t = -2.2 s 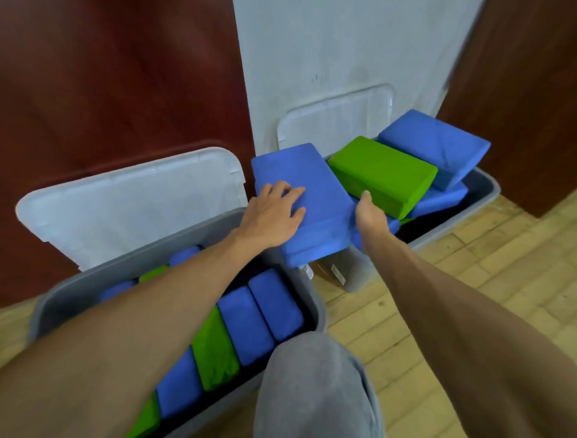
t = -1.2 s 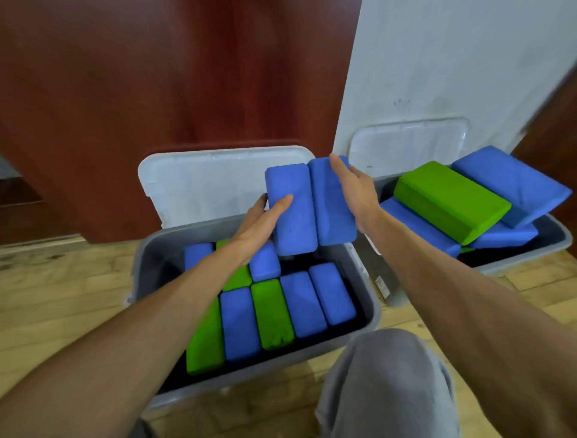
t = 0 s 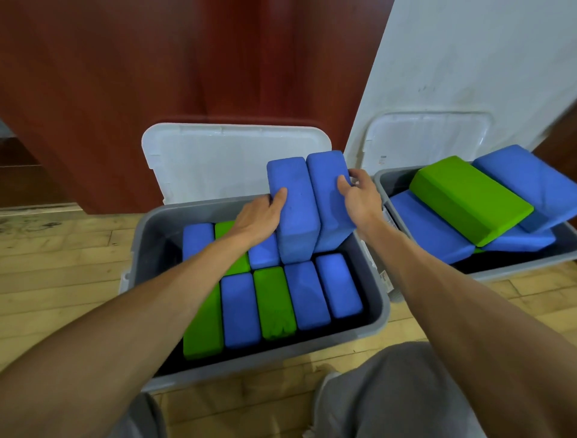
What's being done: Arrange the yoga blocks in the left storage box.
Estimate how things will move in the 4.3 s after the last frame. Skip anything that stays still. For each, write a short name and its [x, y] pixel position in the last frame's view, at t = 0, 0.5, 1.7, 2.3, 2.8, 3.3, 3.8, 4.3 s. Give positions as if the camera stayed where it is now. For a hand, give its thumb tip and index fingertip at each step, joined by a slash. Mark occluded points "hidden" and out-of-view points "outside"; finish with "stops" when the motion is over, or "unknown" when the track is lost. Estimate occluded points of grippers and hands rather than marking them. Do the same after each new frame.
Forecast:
blue yoga block: [293, 206] [295, 217] [292, 230] [292, 230] [288, 222] [288, 227] [292, 226] [289, 234]
blue yoga block: [330, 197] [329, 204] [321, 213] [322, 216] [322, 216] [318, 213] [322, 210] [317, 223]
blue yoga block: [198, 242] [198, 242] [198, 242] [175, 249] [198, 248] stops
blue yoga block: [263, 251] [263, 251] [246, 235] [247, 242] [262, 242] [257, 239] stops
left hand: [285, 187]/[280, 217] [305, 210]/[282, 211] [277, 236]/[274, 231] [191, 265]/[178, 251] [219, 273]/[205, 249] [284, 249]/[283, 222] [295, 242]/[295, 220] [311, 284]/[291, 237]
right hand: [343, 175]/[346, 170] [338, 186]/[340, 186] [322, 215]/[328, 199] [246, 260]/[246, 242] [275, 245]/[270, 231] [312, 226]/[318, 201] [319, 220]/[325, 197] [317, 244]/[318, 215]

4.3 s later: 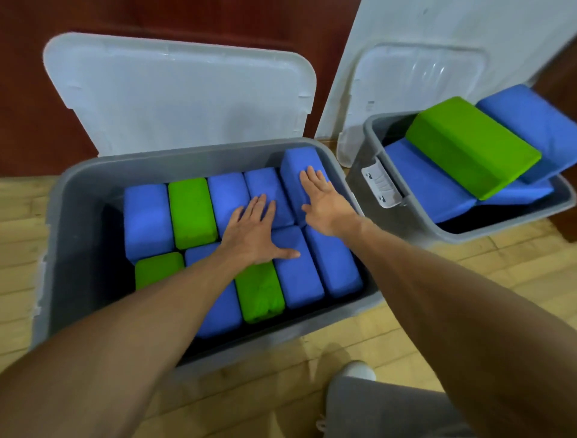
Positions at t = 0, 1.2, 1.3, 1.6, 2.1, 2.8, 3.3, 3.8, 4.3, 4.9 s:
blue yoga block: [303, 179] [303, 178] [303, 180] [306, 179] [307, 178] [315, 182] [310, 182] [304, 182] stops
left hand: [299, 253]/[272, 197] [298, 252]/[273, 197] [299, 253]/[273, 200] [300, 251]/[274, 199] [299, 247]/[279, 202] [297, 247]/[276, 205] [296, 252]/[293, 195] [288, 234]/[300, 197] [308, 240]/[290, 203] [308, 252]/[291, 209]
right hand: [304, 204]/[305, 168] [302, 208]/[299, 172] [303, 213]/[299, 177] [313, 216]/[307, 182] [312, 235]/[307, 185] [329, 242]/[320, 194] [325, 236]/[312, 193] [323, 228]/[305, 195] [317, 241]/[308, 201] [315, 245]/[308, 200]

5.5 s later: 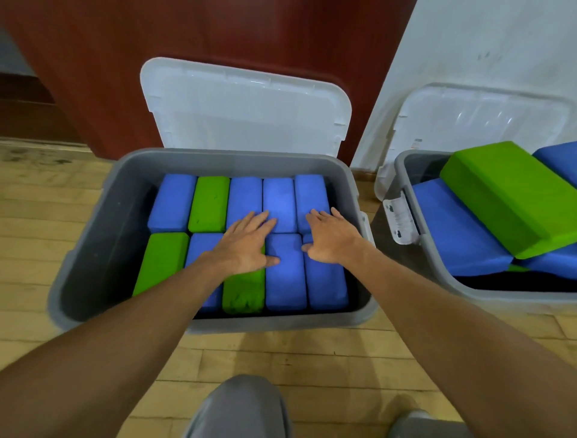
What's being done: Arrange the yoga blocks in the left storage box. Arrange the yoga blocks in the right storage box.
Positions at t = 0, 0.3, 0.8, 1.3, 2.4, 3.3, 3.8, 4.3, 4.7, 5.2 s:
creased blue yoga block: [559, 160] [559, 160] [559, 160] [559, 160] [559, 160] [559, 160] [559, 160] [559, 160] outside outside
left hand: [280, 256]/[274, 211] [285, 257]/[270, 210] [284, 254]/[271, 209] [206, 248]/[170, 211] [215, 258]/[217, 219] outside unknown
right hand: [301, 242]/[307, 208] [303, 242]/[313, 199] [302, 239]/[311, 201] [237, 251]/[243, 210] [267, 256]/[263, 236] outside unknown

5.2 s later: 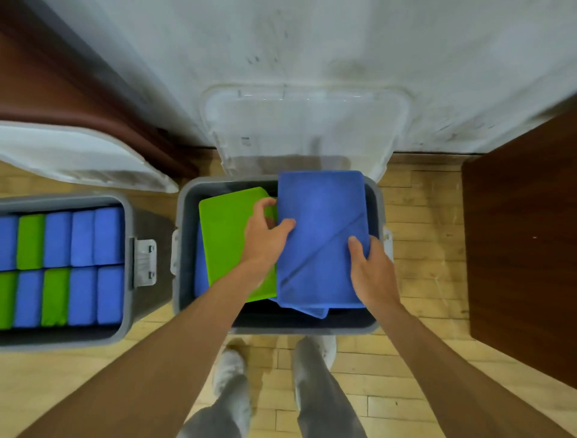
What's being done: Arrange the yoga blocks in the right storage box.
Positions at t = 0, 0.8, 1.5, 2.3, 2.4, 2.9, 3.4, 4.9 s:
creased blue yoga block: [322, 238] [247, 230] [180, 202] [132, 235] [133, 236] [122, 239] stops
green yoga block: [233, 239] [253, 279] [201, 241] [142, 266] [141, 266] [148, 268] stops
blue yoga block: [201, 266] [201, 266] [201, 266] [201, 266] [201, 266] [221, 269] [226, 258] [337, 231]
blue yoga block: [308, 311] [308, 311] [308, 311] [308, 311] [308, 311] [308, 311] [308, 311] [331, 284]
left hand: [299, 223]/[281, 206] [221, 249]/[221, 228] [154, 238]/[159, 218] [78, 245]/[91, 235] [80, 248]/[87, 227] [209, 273]/[216, 255] [208, 276]/[212, 252] [309, 248]/[315, 232]
right hand: [354, 237]/[351, 242] [275, 255]/[270, 240] [218, 221]/[220, 209] [121, 281]/[146, 259] [123, 285]/[145, 262] [242, 264]/[252, 267] [220, 277]/[246, 251] [364, 264]/[373, 250]

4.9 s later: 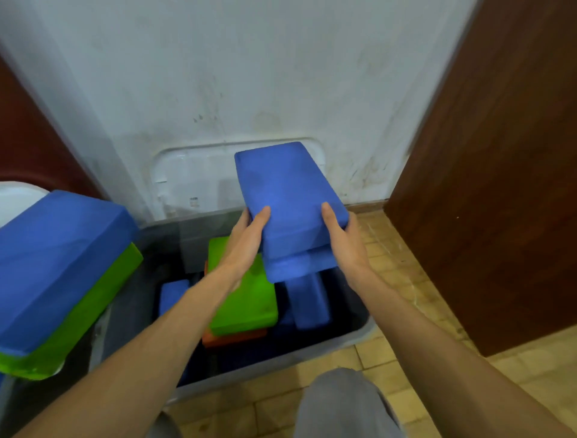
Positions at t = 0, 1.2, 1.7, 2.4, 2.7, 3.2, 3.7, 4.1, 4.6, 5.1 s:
blue yoga block: [290, 194] [312, 183] stops
blue yoga block: [302, 262] [288, 227] stops
green yoga block: [242, 289] [242, 289] [240, 280] [210, 288] [209, 287] [192, 269] [195, 270] [198, 277] [198, 277] [207, 270]
orange yoga block: [230, 338] [230, 338] [230, 338] [258, 304] [258, 304] [239, 311] [234, 301] [250, 288] [241, 266] [246, 265]
blue yoga block: [173, 303] [173, 303] [173, 303] [173, 303] [173, 303] [173, 303] [173, 303] [173, 303] [173, 303] [176, 323]
left hand: [268, 208]/[271, 203] [214, 262]/[221, 262] [225, 302]/[217, 306] [182, 315]/[181, 284] [210, 351]/[220, 291] [197, 311]/[183, 261] [196, 302]/[181, 263] [195, 270]/[187, 272] [186, 287]/[191, 281] [191, 351]/[192, 320]
right hand: [323, 205]/[329, 209] [290, 231]/[294, 227] [260, 300]/[276, 293] [252, 303]/[249, 306] [258, 307]/[254, 309] [239, 310]/[254, 305] [222, 280]/[240, 272] [236, 248]/[254, 244] [189, 280]/[190, 247] [201, 258]/[202, 244]

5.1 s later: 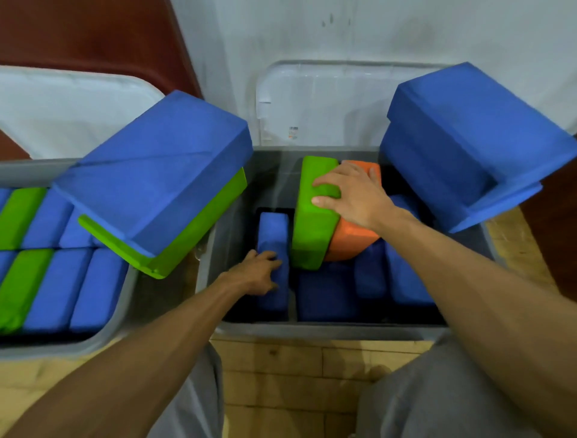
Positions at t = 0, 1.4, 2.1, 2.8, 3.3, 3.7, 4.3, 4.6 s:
green yoga block: [315, 212] [314, 214] [317, 213] [310, 216] [313, 228] [317, 230] [282, 238] [272, 250]
orange yoga block: [355, 217] [355, 212] [357, 207] [353, 207] [355, 205] [350, 220] stops
blue yoga block: [273, 259] [272, 231] [280, 213] [275, 209] [258, 197] stops
left hand: [278, 287]/[279, 257] [269, 206]/[253, 212] [275, 215]/[268, 224] [265, 212]/[256, 228] [310, 225]/[298, 211] [305, 207]/[294, 200] [271, 180]/[258, 177] [266, 221]/[250, 207]
right hand: [312, 198]/[311, 182] [311, 218]/[316, 174] [315, 221]/[318, 173] [306, 229]/[319, 164] [319, 221]/[319, 179] [304, 196]/[317, 161] [280, 158]/[285, 151] [274, 195]/[276, 183]

